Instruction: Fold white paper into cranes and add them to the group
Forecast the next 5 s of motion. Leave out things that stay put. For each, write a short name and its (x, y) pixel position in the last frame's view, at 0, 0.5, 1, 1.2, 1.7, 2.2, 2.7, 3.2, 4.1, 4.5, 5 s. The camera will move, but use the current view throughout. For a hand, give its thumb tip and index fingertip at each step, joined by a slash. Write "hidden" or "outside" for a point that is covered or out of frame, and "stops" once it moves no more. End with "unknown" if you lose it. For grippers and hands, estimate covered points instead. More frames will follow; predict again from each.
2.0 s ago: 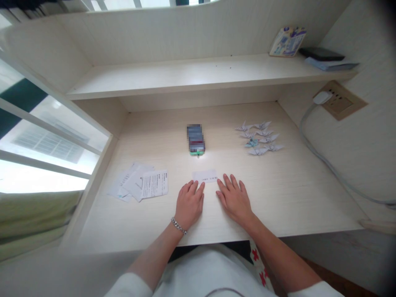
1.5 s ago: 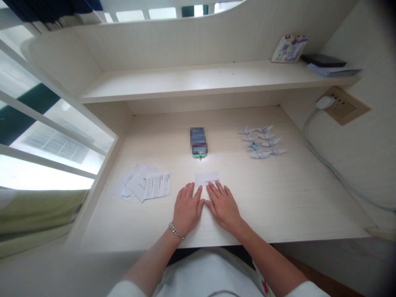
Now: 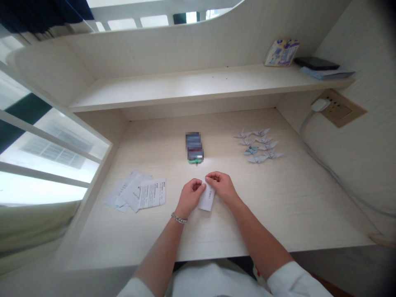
folded white paper: (207, 196) (208, 197) (207, 192) (207, 193) (207, 192) (206, 185) (207, 185) (199, 190) (201, 194) (201, 190) (206, 200)
left hand: (206, 185)/(205, 187) (205, 184)/(206, 187) (202, 182)/(203, 184) (203, 183)/(202, 185) (201, 183)/(201, 184) (205, 189)/(204, 189) (207, 198)/(204, 198) (197, 186)/(196, 181) (196, 186)/(195, 186) (195, 185)/(195, 185) (204, 193)/(205, 196)
right hand: (207, 179)/(206, 178) (206, 180)/(207, 177) (209, 178)/(208, 180) (210, 177)/(208, 180) (209, 176)/(208, 180) (209, 178)/(208, 182) (209, 178)/(209, 182) (205, 188)/(204, 190) (213, 192)/(210, 194) (214, 184)/(212, 183) (209, 191)/(208, 192)

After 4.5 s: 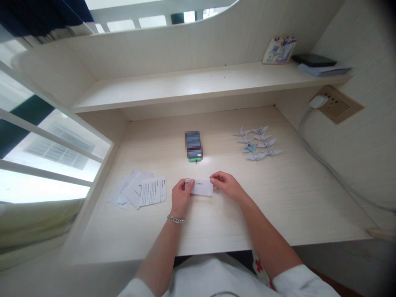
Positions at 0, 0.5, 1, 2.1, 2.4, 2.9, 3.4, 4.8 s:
folded white paper: (200, 187) (205, 197) (208, 194) (203, 189) (203, 188) (202, 187) (202, 182) (199, 183)
left hand: (194, 182)/(194, 183) (202, 190)/(204, 193) (196, 189)/(197, 190) (194, 186)/(194, 188) (196, 186)/(196, 188) (198, 181)/(199, 181) (197, 172)/(200, 174) (202, 177)/(203, 175)
right hand: (212, 181)/(211, 181) (208, 188)/(207, 189) (211, 184)/(211, 185) (213, 183)/(213, 183) (211, 182)/(212, 184) (209, 181)/(211, 184) (211, 178)/(211, 179) (208, 178)/(207, 176)

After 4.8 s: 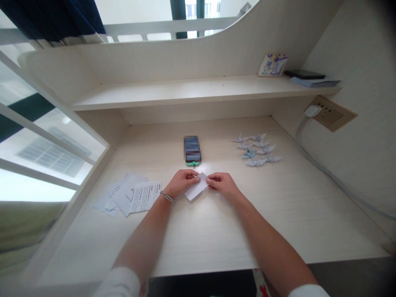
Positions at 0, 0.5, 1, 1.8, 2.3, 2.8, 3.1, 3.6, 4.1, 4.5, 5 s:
left hand: (200, 180)/(201, 179) (202, 180)/(204, 177) (199, 180)/(203, 179) (202, 178)/(205, 178) (201, 179)/(205, 179) (204, 182)/(208, 181) (202, 182)/(206, 180) (202, 181)/(205, 180) (202, 178)/(206, 172) (202, 177)/(206, 172) (206, 181)/(206, 175)

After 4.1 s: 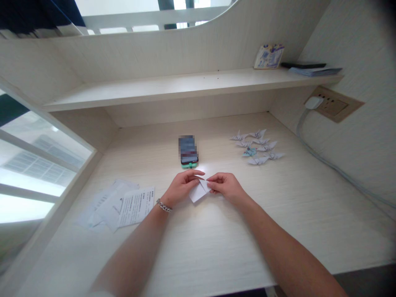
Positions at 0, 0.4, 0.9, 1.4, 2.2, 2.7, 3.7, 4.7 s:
left hand: (200, 181)/(204, 175) (200, 180)/(204, 174) (205, 185)/(205, 177) (204, 186)/(204, 178) (204, 188)/(204, 182) (204, 186)/(204, 182) (204, 186)/(203, 188) (203, 187)/(201, 188)

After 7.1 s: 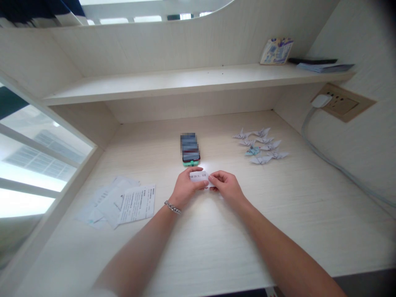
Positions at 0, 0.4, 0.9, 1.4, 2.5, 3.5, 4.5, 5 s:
folded white paper: (202, 178) (202, 180) (202, 188) (197, 181) (191, 180) (202, 190) (206, 196) (203, 191)
left hand: (208, 183)/(203, 171) (209, 185)/(204, 172) (205, 178)/(203, 174) (198, 174)/(198, 176) (194, 172)/(193, 175) (204, 180)/(204, 182) (202, 185)/(204, 188) (204, 180)/(205, 184)
right hand: (209, 177)/(210, 180) (209, 179)/(209, 182) (208, 181)/(208, 185) (213, 179)/(213, 183) (219, 183)/(218, 186) (213, 178)/(213, 180) (215, 178)/(216, 182) (215, 181)/(213, 184)

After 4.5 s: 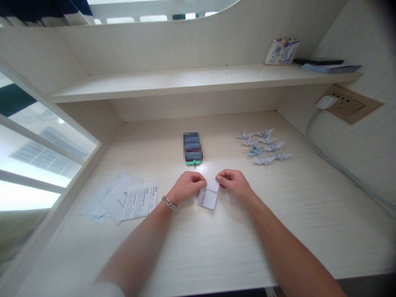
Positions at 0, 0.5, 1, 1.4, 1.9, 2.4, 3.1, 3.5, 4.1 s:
folded white paper: (209, 195) (205, 190) (200, 187) (208, 192) (215, 185) (208, 182) (203, 188) stops
left hand: (205, 184)/(206, 188) (207, 180)/(207, 184) (201, 177)/(201, 182) (202, 182)/(203, 186) (207, 182)/(207, 180) (204, 180)/(204, 178) (202, 179)/(204, 178) (207, 182)/(208, 178) (209, 180)/(208, 177)
right hand: (217, 178)/(218, 181) (217, 180)/(215, 183) (223, 180)/(222, 182) (216, 179)/(218, 182) (212, 182)/(212, 185) (215, 176)/(214, 177) (212, 187)/(207, 181) stops

